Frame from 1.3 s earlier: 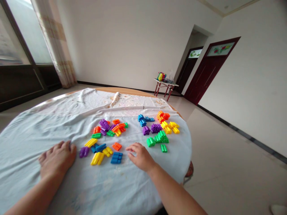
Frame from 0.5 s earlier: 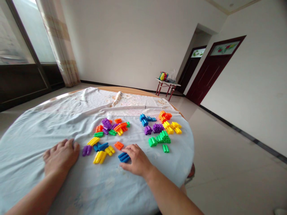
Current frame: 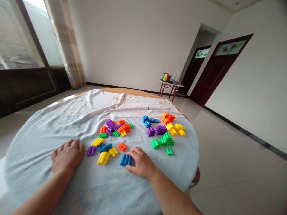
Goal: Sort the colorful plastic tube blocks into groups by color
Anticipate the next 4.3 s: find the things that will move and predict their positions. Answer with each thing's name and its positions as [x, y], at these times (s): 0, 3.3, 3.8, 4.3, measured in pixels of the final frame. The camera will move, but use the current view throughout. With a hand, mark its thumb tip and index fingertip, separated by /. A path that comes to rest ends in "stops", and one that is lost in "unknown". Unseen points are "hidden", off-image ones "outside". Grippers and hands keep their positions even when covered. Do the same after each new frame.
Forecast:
blue three-tube block: [126, 160] [153, 120] stops
right hand: [127, 168]/[125, 155] [159, 121]/[155, 118] [138, 121]/[133, 119] [126, 140]/[122, 137]

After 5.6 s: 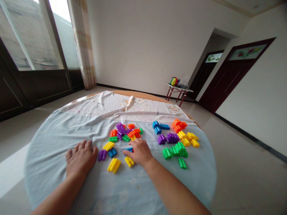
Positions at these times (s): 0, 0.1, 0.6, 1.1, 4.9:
long blue tube block: [129, 150] [127, 151] [125, 150] [157, 122] hidden
short yellow tube block: [129, 161] [129, 161] [129, 161] [129, 161] [198, 142]
right hand: [124, 153]/[128, 147] [123, 155]/[127, 150] [120, 155]/[126, 149] [157, 126]/[156, 117] [202, 147]/[198, 140]

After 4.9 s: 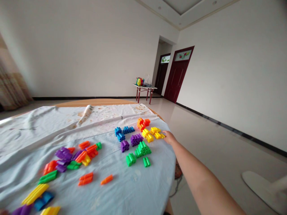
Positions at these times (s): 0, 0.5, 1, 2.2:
yellow three-tube block: [50, 211] [50, 211] [50, 211] [69, 206]
right hand: [165, 138]/[162, 133] [166, 136]/[163, 133] [132, 144]/[129, 143] outside/[63, 203]

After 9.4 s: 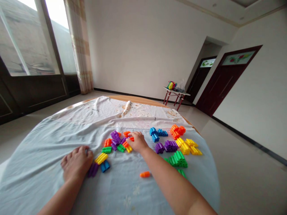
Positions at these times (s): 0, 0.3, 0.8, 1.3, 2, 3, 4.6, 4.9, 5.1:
long yellow three-tube block: [101, 158] [101, 158] [101, 158] [98, 163] [122, 176] stops
short orange tube block: [108, 143] [108, 143] [113, 151] [121, 149] stops
green two-tube block: [122, 148] [122, 148] [130, 161] [137, 170] stops
orange tube block: [127, 134] [127, 134] [127, 134] [127, 134] [133, 145] [126, 145] [180, 129] stops
purple tube block: [116, 137] [114, 134] [125, 153] [135, 155] stops
dark purple two-tube block: [114, 146] [114, 146] [117, 159] [131, 188] stops
small yellow tube block: [129, 149] [134, 153] [143, 161] [146, 164] stops
right hand: [127, 140]/[127, 137] [108, 139]/[114, 132] [122, 160]/[122, 152] [89, 175]/[95, 159] [133, 149]/[131, 147] [129, 152]/[129, 142] [179, 136]/[178, 132] [180, 134]/[178, 131] [179, 133]/[177, 131]

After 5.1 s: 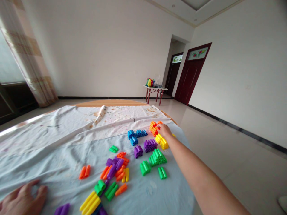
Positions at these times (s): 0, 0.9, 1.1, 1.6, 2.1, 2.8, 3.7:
purple tube block: [112, 170] [116, 169] [116, 169] [110, 177] [113, 174] [113, 163] [115, 158]
right hand: [158, 130]/[157, 129] [119, 171]/[114, 167] [116, 174]/[110, 169] [110, 180]/[110, 177] [110, 179]/[109, 176] [113, 171]/[113, 168] [119, 164]/[119, 160]

